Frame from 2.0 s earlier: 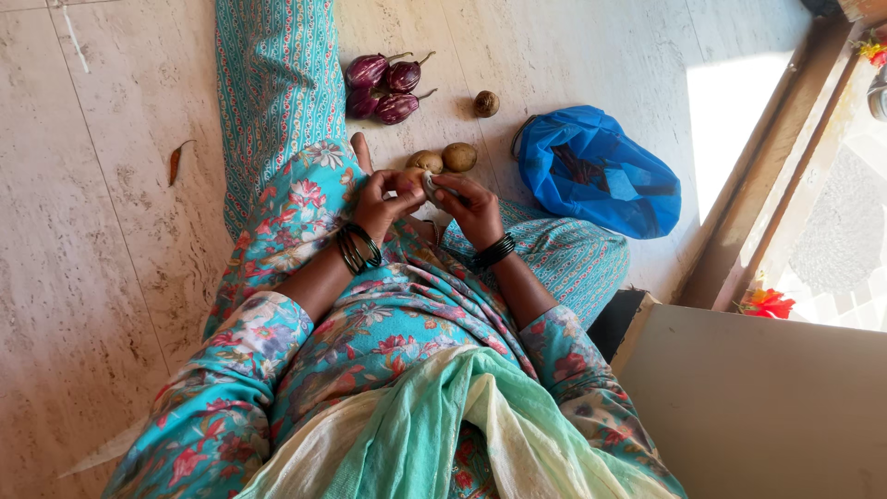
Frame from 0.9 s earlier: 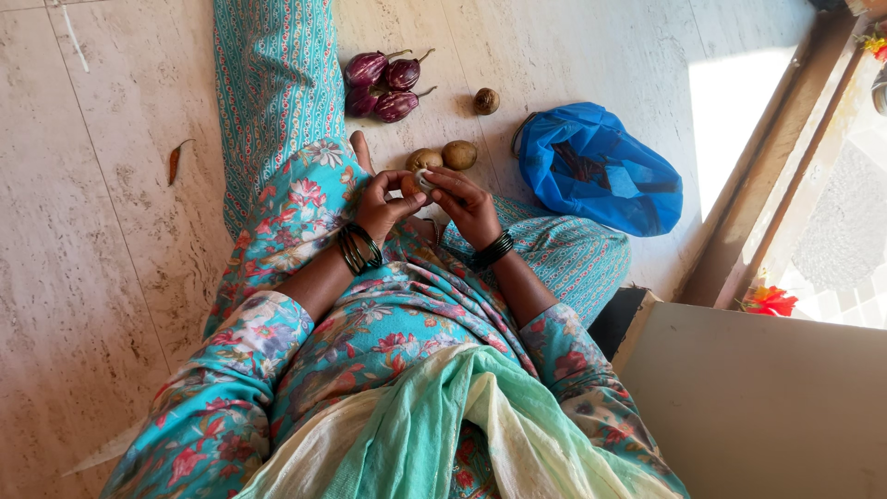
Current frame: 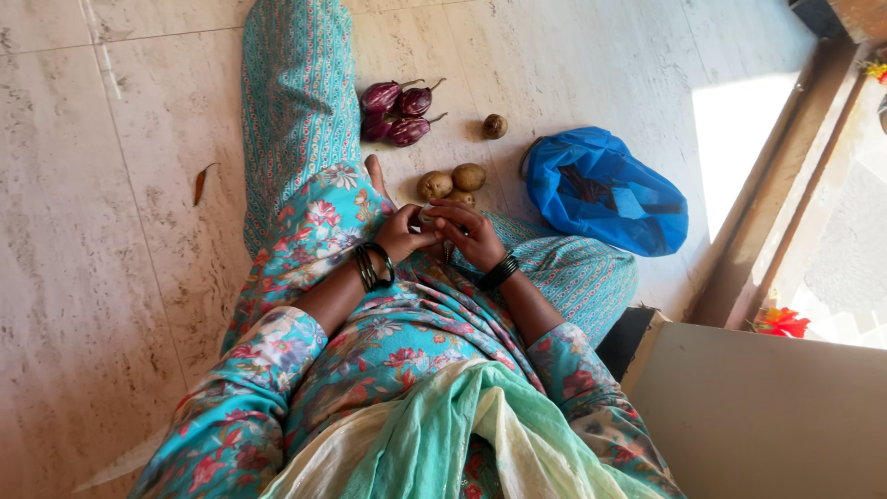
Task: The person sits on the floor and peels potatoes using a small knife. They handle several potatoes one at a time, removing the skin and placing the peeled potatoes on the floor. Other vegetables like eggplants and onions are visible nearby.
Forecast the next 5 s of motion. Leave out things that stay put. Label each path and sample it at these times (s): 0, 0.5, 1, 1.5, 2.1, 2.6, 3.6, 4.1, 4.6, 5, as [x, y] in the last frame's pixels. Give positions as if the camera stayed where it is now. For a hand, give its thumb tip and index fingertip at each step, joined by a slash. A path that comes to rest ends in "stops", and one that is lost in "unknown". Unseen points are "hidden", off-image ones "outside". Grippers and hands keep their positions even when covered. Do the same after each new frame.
small pinkish onion: [421, 222] [422, 201] [418, 218] [417, 198] [420, 224] [424, 205] [425, 213] [421, 204] [425, 215] [416, 200]
small grey cloth: [435, 202] [439, 203] [424, 217] [437, 203] [424, 221] [438, 199] stops
left hand: [440, 234]/[431, 219] [426, 207]/[418, 196] [435, 232]/[428, 211] [420, 202]/[411, 191] [441, 237]/[434, 217] [425, 211]/[420, 200] [434, 225]/[426, 208] [424, 206]/[419, 192] [431, 220]/[424, 204] [416, 205]/[407, 193]
right hand: [439, 224]/[429, 212] [449, 215]/[443, 200] [435, 225]/[426, 211] [447, 212]/[441, 197] [435, 225]/[427, 214] [446, 213]/[442, 193] [444, 213]/[435, 199] stops

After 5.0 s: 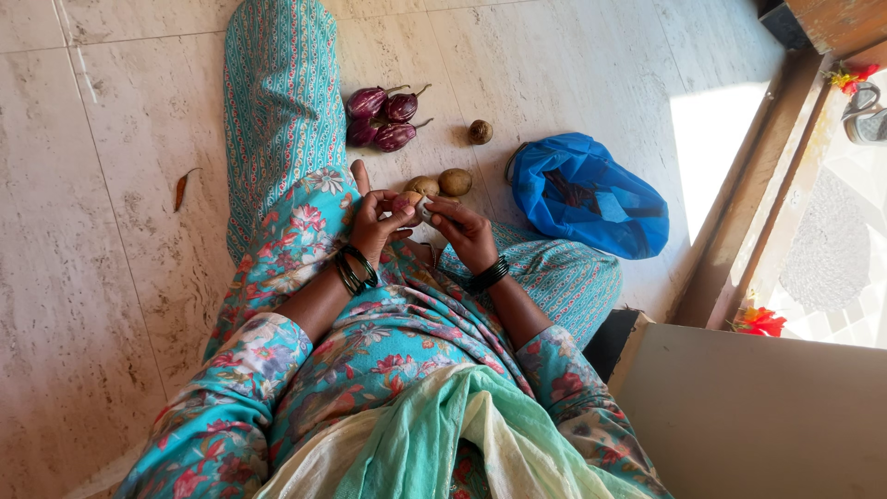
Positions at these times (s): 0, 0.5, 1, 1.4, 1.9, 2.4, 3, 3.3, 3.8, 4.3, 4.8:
small pinkish onion: [406, 205] [410, 231] [412, 207] [413, 215] [417, 226] [404, 206] [417, 223] [405, 202] [417, 229] [416, 217] [410, 217]
small grey cloth: [423, 208] [413, 231] [427, 206] [425, 208] [419, 218] [425, 213] [424, 214] [425, 214] [419, 222] [427, 207] [426, 213]
left hand: [407, 209]/[397, 198] [430, 249]/[416, 204] [412, 212]/[411, 197] [415, 215]/[413, 205] [428, 232]/[419, 219] [406, 207]/[398, 200] [425, 232]/[417, 217] [403, 203]/[399, 198] [427, 239]/[422, 223] [419, 222]/[415, 212] [414, 214]/[409, 209]
right hand: [435, 220]/[428, 206] [423, 232]/[416, 222] [437, 216]/[434, 201] [435, 219]/[431, 204] [433, 223]/[424, 209] [433, 223]/[430, 205] [434, 221]/[428, 208] [436, 221]/[429, 207] [429, 227]/[422, 213] [438, 218]/[431, 203] [434, 223]/[430, 208]

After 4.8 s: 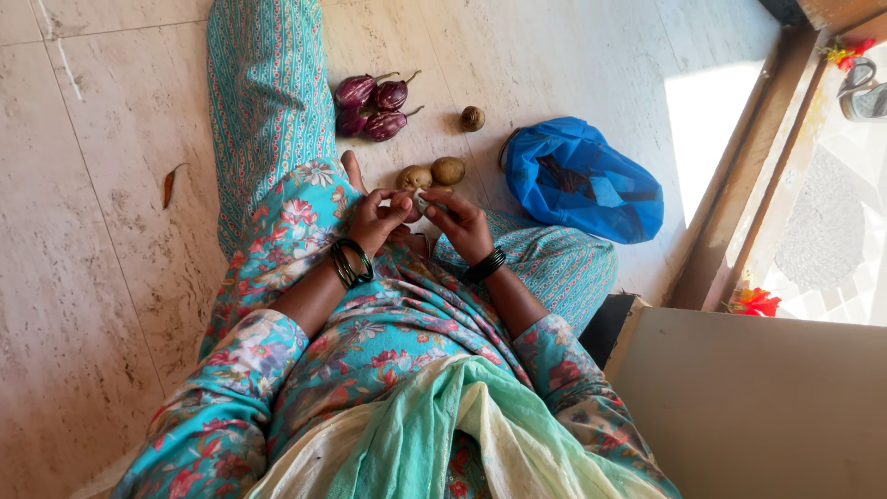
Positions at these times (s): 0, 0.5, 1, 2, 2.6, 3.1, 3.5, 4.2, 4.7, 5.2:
small pinkish onion: [405, 205] [415, 207] [403, 197] [403, 198] [412, 206] [405, 188] [428, 198] [461, 70] [444, 74] [444, 74]
small grey cloth: [420, 201] [430, 199] [416, 203] [419, 206] [429, 201] [436, 195] [446, 195] [459, 110] [469, 51] hidden
blue fabric bag: [583, 180] [583, 180] [583, 180] [583, 180] [583, 180] [583, 180] [583, 180] [583, 180] [583, 180] [584, 160]
left hand: [408, 202]/[403, 197] [412, 206]/[408, 195] [394, 189]/[406, 197] [398, 193]/[408, 185] [414, 210]/[410, 187] [411, 204]/[397, 170] [431, 222]/[425, 178] [422, 212]/[417, 178] [417, 206]/[410, 177] [413, 204]/[407, 176]
right hand: [429, 212]/[424, 196] [439, 202]/[427, 193] [425, 212]/[421, 194] [428, 210]/[426, 195] [437, 201]/[428, 193] [451, 193]/[444, 182] [430, 211]/[434, 179] [456, 86]/[463, 47] [475, 55]/[469, 42] [578, 165]/[582, 178]

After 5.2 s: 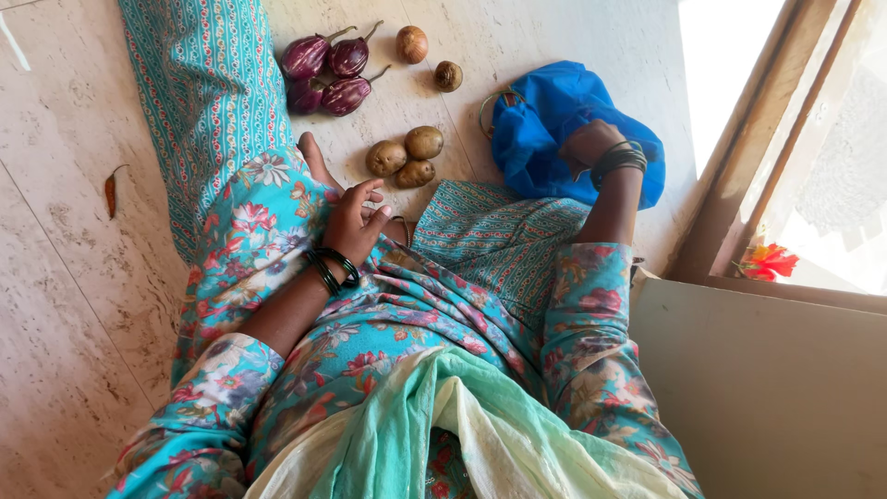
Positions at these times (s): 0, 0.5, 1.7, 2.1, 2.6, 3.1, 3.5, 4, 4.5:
brown potato: hidden hidden hidden [562, 151] [379, 215] [385, 222] [373, 204] [379, 214] [363, 201]
small grey cloth: hidden hidden hidden [580, 150] [385, 204] [391, 208] [378, 206] [388, 199] [367, 200]
left hand: [388, 209]/[379, 180] [389, 218]/[379, 187] [394, 227]/[388, 202] [397, 218]/[395, 196] [372, 197]/[389, 196] [379, 203]/[396, 205] [359, 193]/[366, 178] [372, 199]/[383, 186] [348, 186]/[362, 177]
right hand: [560, 148]/[566, 160] [583, 99]/[602, 62] [523, 125]/[539, 111] [548, 158]/[580, 130] [382, 220]/[385, 187] [397, 209]/[393, 189] [386, 210]/[384, 189] [391, 201]/[388, 182] [377, 219]/[365, 198]

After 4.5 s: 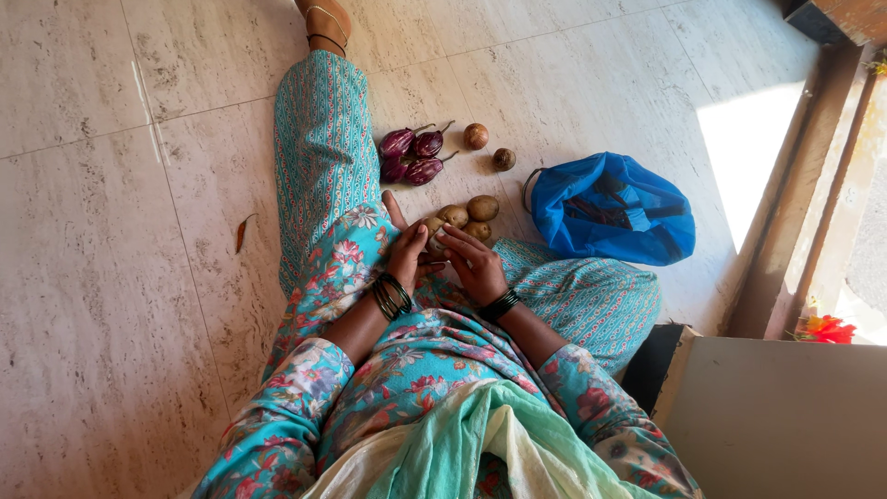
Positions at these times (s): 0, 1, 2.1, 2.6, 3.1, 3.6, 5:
left hand: [422, 226]/[432, 220] [426, 228]/[440, 228] [431, 236]/[442, 229] [421, 227]/[429, 223] [426, 231]/[435, 227] [412, 221]/[418, 217] [437, 240]/[440, 231]
right hand: [448, 253]/[440, 233] [449, 250]/[441, 233] [446, 243]/[444, 227] [447, 241]/[447, 225] [445, 241]/[448, 225] [440, 247]/[436, 231] [460, 234]/[459, 223]

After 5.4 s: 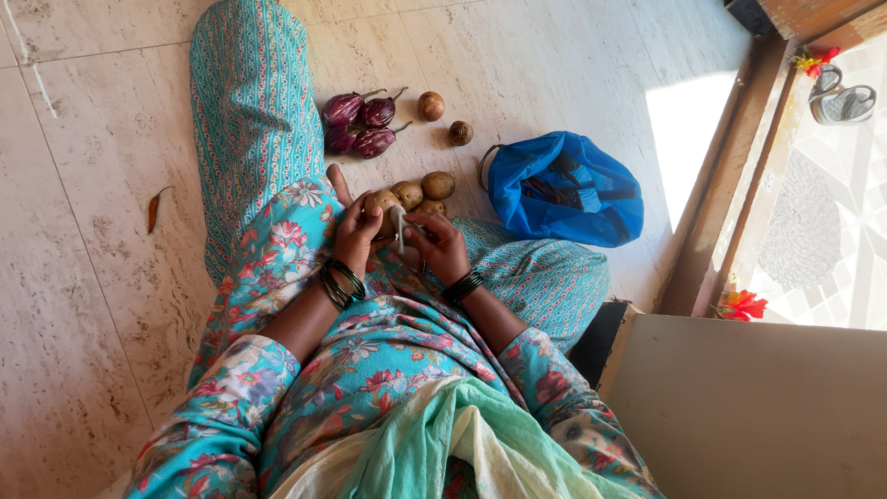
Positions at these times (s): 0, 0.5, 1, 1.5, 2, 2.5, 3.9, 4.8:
brown potato: [383, 213] [402, 235] [377, 211] [401, 230] [384, 216] [392, 215] [395, 224] [392, 225]
small grey cloth: [398, 223] [419, 219] [393, 225] [418, 217] [398, 218] [411, 207] [404, 212] [405, 214]
left hand: [377, 208]/[377, 193] [400, 220]/[404, 215] [374, 205]/[370, 189] [402, 224]/[400, 205] [376, 203]/[380, 203] [384, 211]/[381, 194] [389, 212]/[395, 200] [385, 212]/[393, 211]
right hand: [408, 234]/[407, 218] [426, 218]/[422, 207] [403, 238]/[403, 223] [426, 214]/[419, 206] [403, 236]/[403, 216] [421, 221]/[417, 207] [413, 229]/[415, 212] [413, 227]/[414, 212]

